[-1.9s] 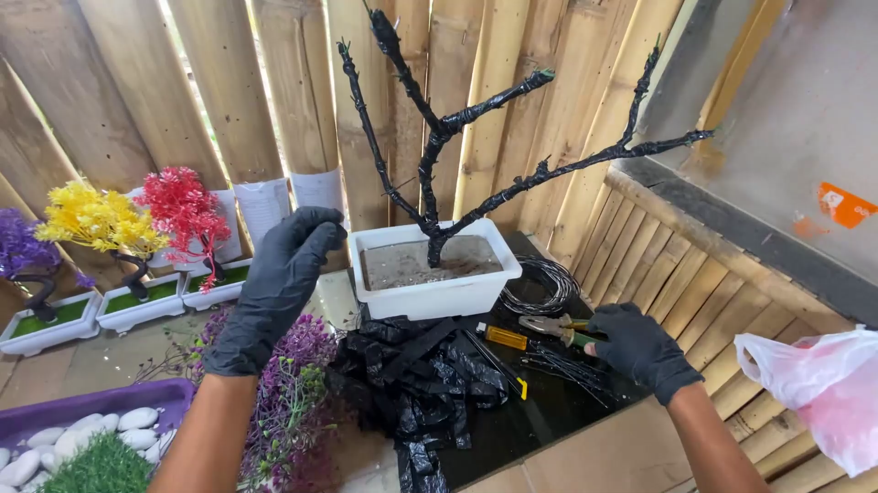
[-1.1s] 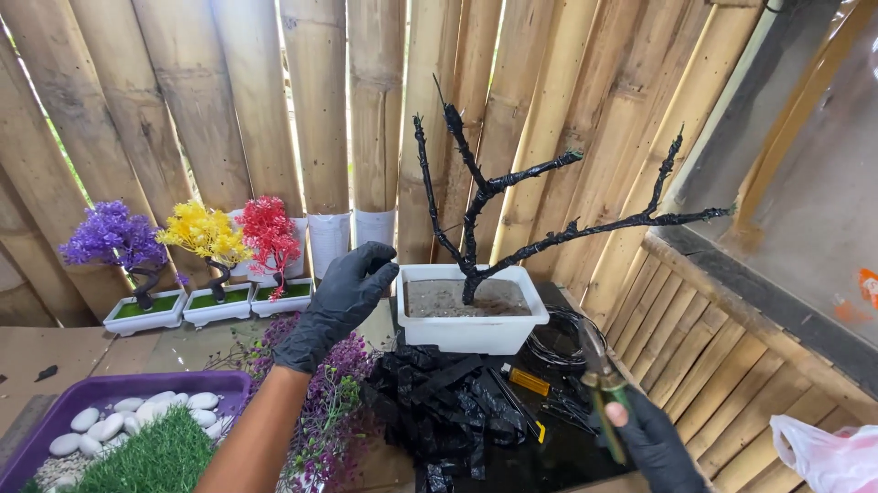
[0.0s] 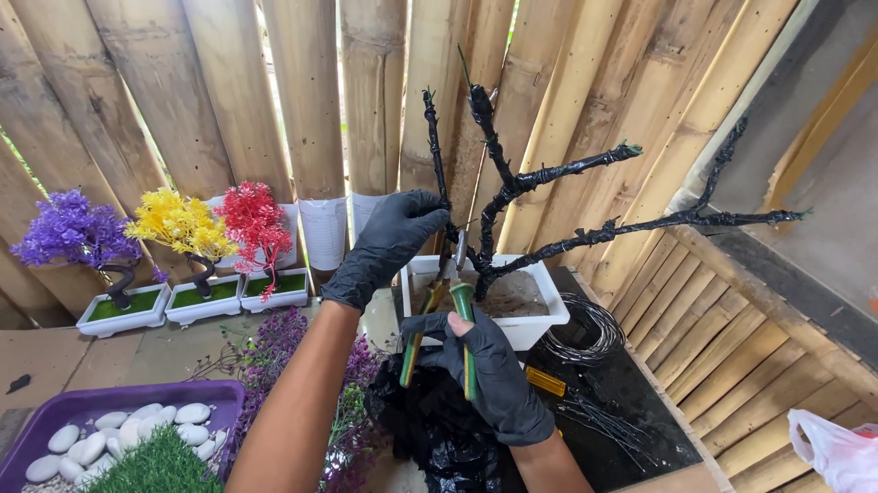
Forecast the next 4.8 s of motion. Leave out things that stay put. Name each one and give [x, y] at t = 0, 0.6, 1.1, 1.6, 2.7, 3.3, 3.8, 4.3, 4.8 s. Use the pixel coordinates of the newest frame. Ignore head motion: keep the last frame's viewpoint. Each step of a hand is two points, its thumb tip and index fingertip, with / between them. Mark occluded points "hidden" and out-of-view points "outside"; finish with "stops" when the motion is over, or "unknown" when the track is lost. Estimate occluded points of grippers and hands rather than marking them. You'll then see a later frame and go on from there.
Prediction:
green and yellow handled pliers: [447, 299] [443, 295] [444, 292] [448, 293] [446, 295] [463, 316] [463, 289] [502, 302] [514, 264]
left hand: [448, 212]/[448, 221] [450, 223]/[451, 236] [448, 228]/[452, 234] [450, 228]/[458, 225] [449, 229]/[455, 237] [444, 231]/[457, 229] [438, 229]/[448, 223] [442, 239]/[452, 221] [446, 236]/[452, 223]
right hand: [453, 313]/[412, 319] [442, 307]/[409, 315] [450, 304]/[437, 332] [463, 302]/[425, 333] [452, 305]/[442, 345] [477, 324]/[453, 348] [497, 305]/[452, 290] [504, 341]/[504, 324] [526, 309]/[533, 262]

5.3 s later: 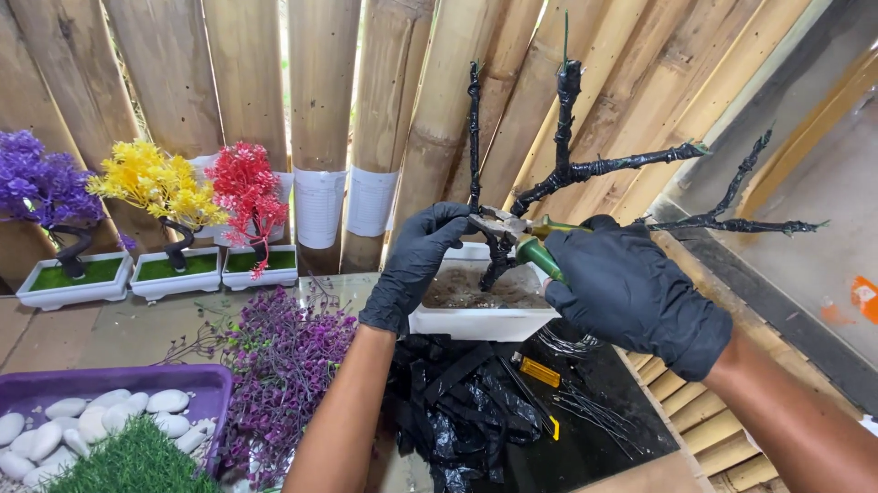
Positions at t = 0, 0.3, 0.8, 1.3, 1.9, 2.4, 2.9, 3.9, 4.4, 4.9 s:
green and yellow handled pliers: [535, 240] [536, 235] [535, 236] [534, 230] [532, 233] [527, 233] [574, 251] [539, 389] [565, 371] hidden
left hand: [472, 216]/[475, 208] [471, 215]/[475, 211] [470, 215]/[474, 214] [473, 209]/[476, 219] [471, 208]/[472, 220] [475, 209]/[476, 218] [466, 214]/[478, 213] [490, 216]/[487, 218] [481, 215]/[480, 214] [481, 212]/[484, 216]
right hand: [545, 300]/[552, 250] [550, 295]/[555, 242] [546, 292]/[550, 250] [538, 271]/[550, 249] [542, 273]/[553, 252] [529, 278]/[546, 257] [609, 294]/[607, 283] [554, 425]/[559, 405] [559, 362]/[554, 336] [485, 259]/[504, 215]

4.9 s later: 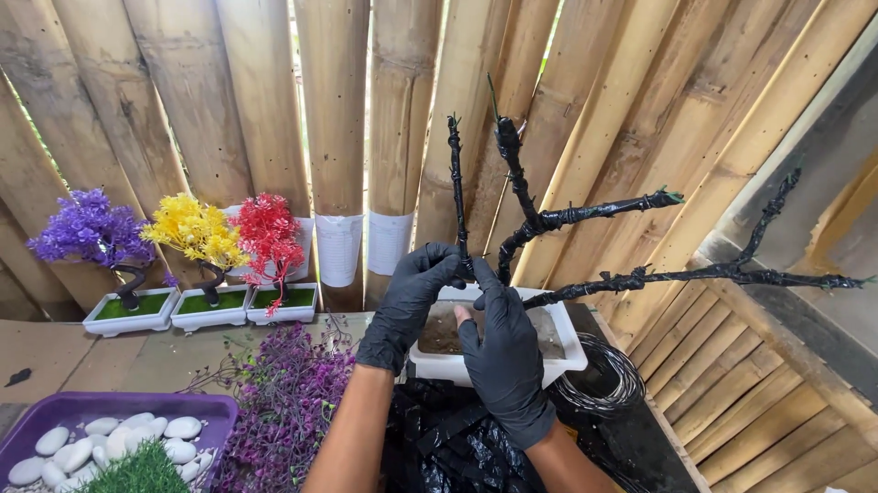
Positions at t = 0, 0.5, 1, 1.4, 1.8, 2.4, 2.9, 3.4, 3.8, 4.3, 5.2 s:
green and yellow handled pliers: hidden hidden hidden [558, 452] [557, 452] [567, 473] [521, 338] [494, 307] [492, 305] stops
left hand: [459, 258]/[466, 261] [464, 252]/[464, 254] [460, 250]/[461, 252] [458, 259]/[478, 245] [455, 247]/[481, 243] [455, 238]/[490, 251] [452, 255]/[472, 245] [447, 257]/[457, 259] [450, 258]/[456, 262] stops
right hand: [461, 307]/[478, 263] [454, 287]/[474, 254] [458, 285]/[472, 256] [563, 472]/[569, 458] outside/[582, 475] outside/[578, 466] [539, 399]/[544, 375] [515, 382]/[529, 347] [507, 379]/[526, 352] [500, 391]/[513, 345] [501, 393]/[510, 337]

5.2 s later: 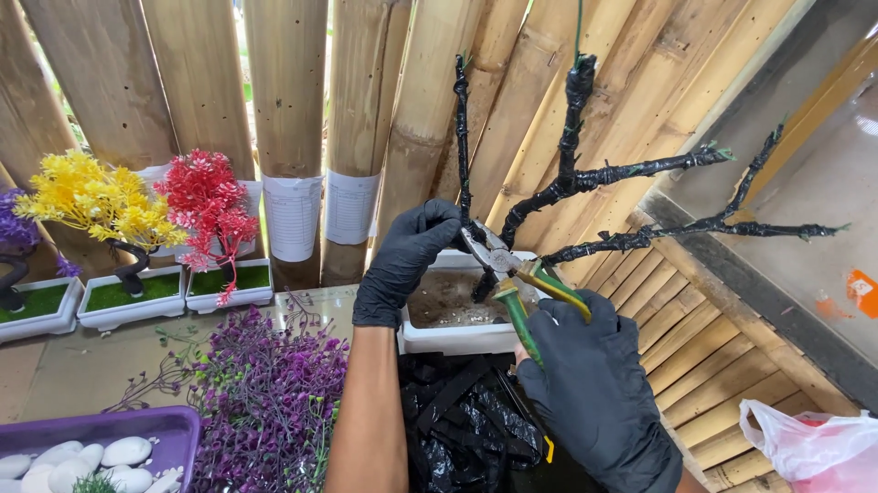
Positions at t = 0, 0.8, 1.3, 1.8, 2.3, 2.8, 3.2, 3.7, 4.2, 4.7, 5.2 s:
green and yellow handled pliers: [519, 279] [540, 400] [588, 403] stops
left hand: [459, 222]/[461, 228] [467, 217]/[482, 199] [474, 205]/[505, 219] [491, 208]/[503, 211] [491, 206]/[498, 201] [482, 211]/[482, 208] [474, 214]/[473, 228] [481, 211]/[479, 221] [476, 215]/[470, 230] [475, 217]/[463, 233] [472, 214]/[457, 238]
right hand: [520, 367]/[525, 308] [553, 440]/[562, 427] [559, 386]/[554, 381] [480, 249]/[490, 230] [481, 241]/[489, 231] stops

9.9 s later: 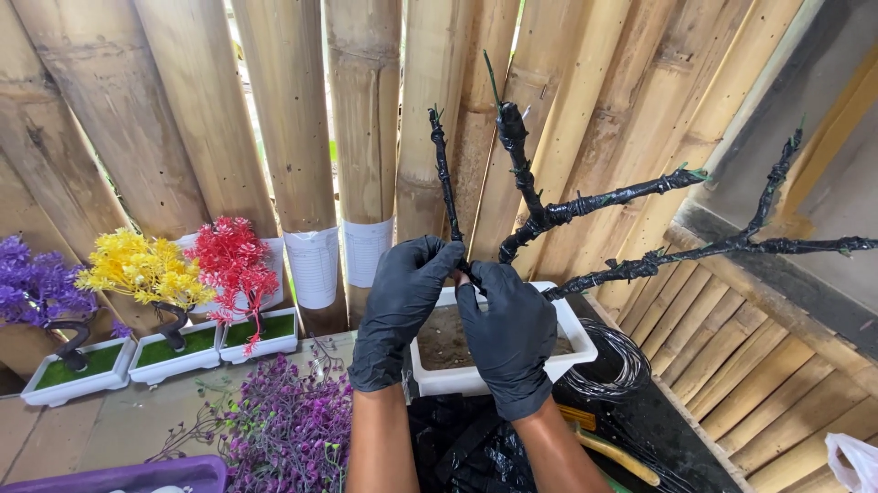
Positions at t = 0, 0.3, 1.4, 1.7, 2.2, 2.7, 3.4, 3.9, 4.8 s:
left hand: [462, 236]/[460, 264] [464, 244]/[459, 265] [463, 260]/[468, 255] [468, 256]/[470, 252] [468, 260]/[467, 255] [384, 217]/[397, 219] [416, 301]/[409, 295] outside outside/[481, 475]
right hand: [461, 273]/[471, 269] [463, 277]/[473, 266] [455, 277]/[464, 262] [449, 280]/[465, 265] [457, 279]/[467, 262] [531, 391]/[522, 346] [598, 492]/[594, 448] [596, 480]/[608, 471] [505, 292]/[510, 286]

